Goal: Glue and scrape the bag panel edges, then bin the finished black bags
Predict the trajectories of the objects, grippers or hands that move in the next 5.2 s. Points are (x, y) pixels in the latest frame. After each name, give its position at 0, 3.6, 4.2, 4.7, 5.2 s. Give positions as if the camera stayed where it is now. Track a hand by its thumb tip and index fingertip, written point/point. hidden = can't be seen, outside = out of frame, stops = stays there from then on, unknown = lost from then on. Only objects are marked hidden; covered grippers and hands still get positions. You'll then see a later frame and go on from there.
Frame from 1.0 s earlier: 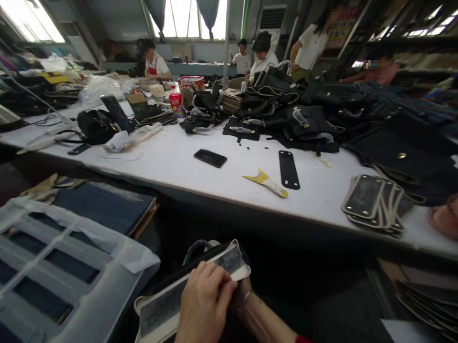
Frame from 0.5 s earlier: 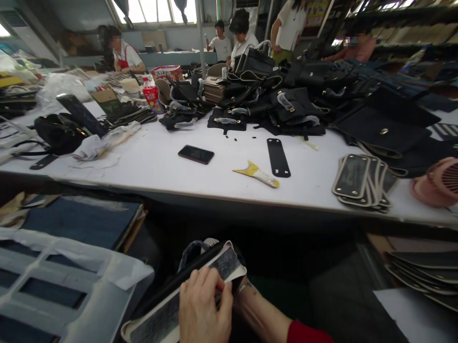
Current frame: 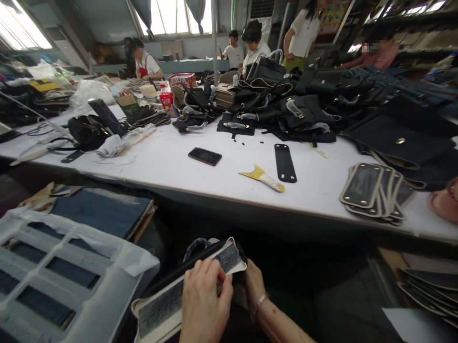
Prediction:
black bag with gray, white-edged base panel: (186, 291) (192, 286) (205, 272) (207, 272) (227, 258)
left hand: (224, 275)/(223, 288) (121, 262)/(145, 256) (260, 242)/(249, 268) (246, 262)/(254, 268) (242, 261)/(253, 266)
right hand: (241, 250)/(237, 262) (255, 254)/(249, 259) unknown

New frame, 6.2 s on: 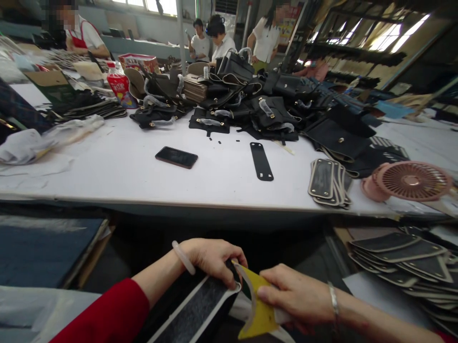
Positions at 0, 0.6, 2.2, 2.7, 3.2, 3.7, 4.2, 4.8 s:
black bag with gray, white-edged base panel: (195, 309) (202, 302) (186, 322) (195, 302) (193, 313) (197, 307) (202, 295) (203, 297)
yellow forked scraper: (262, 305) (248, 307) (266, 310) (245, 273) (249, 264) (239, 239) (233, 244) (233, 248)
left hand: (232, 297)/(247, 274) (232, 290)/(248, 264) (222, 255)/(228, 253) (219, 263)/(232, 262) (219, 260)/(227, 273) (213, 262)/(206, 235) (213, 261)/(213, 236) (215, 264)/(217, 243)
right hand: (261, 295)/(266, 304) (247, 294)/(250, 312) (253, 301)/(237, 321) (237, 270)/(229, 260) (245, 267)/(239, 273) (223, 230)/(238, 233) (211, 236)/(227, 232) (211, 241)/(226, 236)

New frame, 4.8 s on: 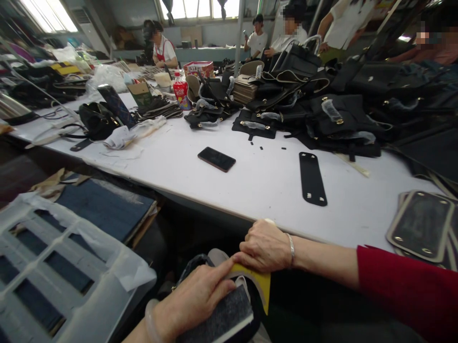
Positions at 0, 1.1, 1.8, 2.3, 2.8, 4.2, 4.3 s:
black bag with gray, white-edged base panel: (217, 312) (215, 321) (201, 334) (202, 331) (205, 327) (197, 339) (200, 336)
yellow forked scraper: (258, 273) (258, 288) (259, 324) (278, 293) (256, 282) (260, 287) (258, 289)
left hand: (234, 283)/(241, 260) (233, 286)/(243, 276) (243, 278)/(247, 292) (243, 283)/(249, 287) (238, 284)/(235, 301) (236, 290)/(240, 298) (237, 289)/(241, 298)
right hand: (234, 256)/(252, 255) (238, 262)/(257, 272) (240, 285)/(258, 299) (279, 266)/(256, 278) (242, 285)/(240, 279) (249, 291)/(242, 273) (247, 290)/(240, 269)

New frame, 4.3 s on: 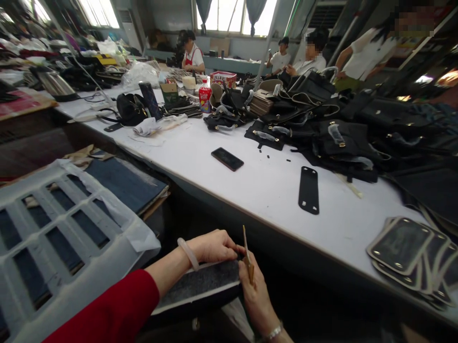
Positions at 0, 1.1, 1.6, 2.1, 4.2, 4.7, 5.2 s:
black bag with gray, white-edged base panel: (197, 288) (197, 287) (199, 286) (183, 288) hidden hidden (158, 294)
yellow forked scraper: (248, 262) (256, 254) (264, 250) (231, 231) (138, 270) (140, 273) (139, 275)
left hand: (232, 258)/(233, 267) (235, 260)/(230, 269) (232, 259)/(239, 261) (135, 254)/(155, 243) unknown
right hand: (240, 259)/(236, 248) (239, 243)/(233, 247) (242, 242)/(235, 241) (235, 238)/(225, 219) (111, 294)/(137, 270) stops

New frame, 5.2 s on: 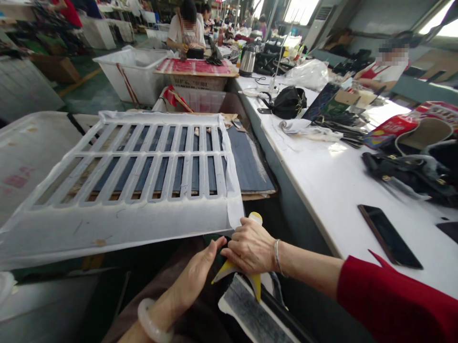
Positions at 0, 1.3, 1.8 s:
black bag with gray, white-edged base panel: (258, 313) (272, 332) (272, 329)
yellow forked scraper: (245, 265) (256, 288) (278, 292)
left hand: (227, 253)/(233, 246) (234, 282)/(247, 290) (235, 280)/(251, 272)
right hand: (223, 254)/(239, 256) (241, 260)/(251, 275) (261, 252)/(274, 281)

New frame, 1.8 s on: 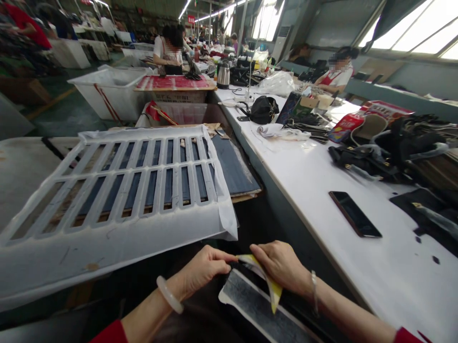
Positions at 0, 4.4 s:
black bag with gray, white-edged base panel: (265, 309) (308, 337)
yellow forked scraper: (268, 276) (287, 322)
left hand: (229, 273)/(243, 264) (267, 267)/(270, 246)
right hand: (250, 244)/(265, 268) (237, 300)/(213, 319)

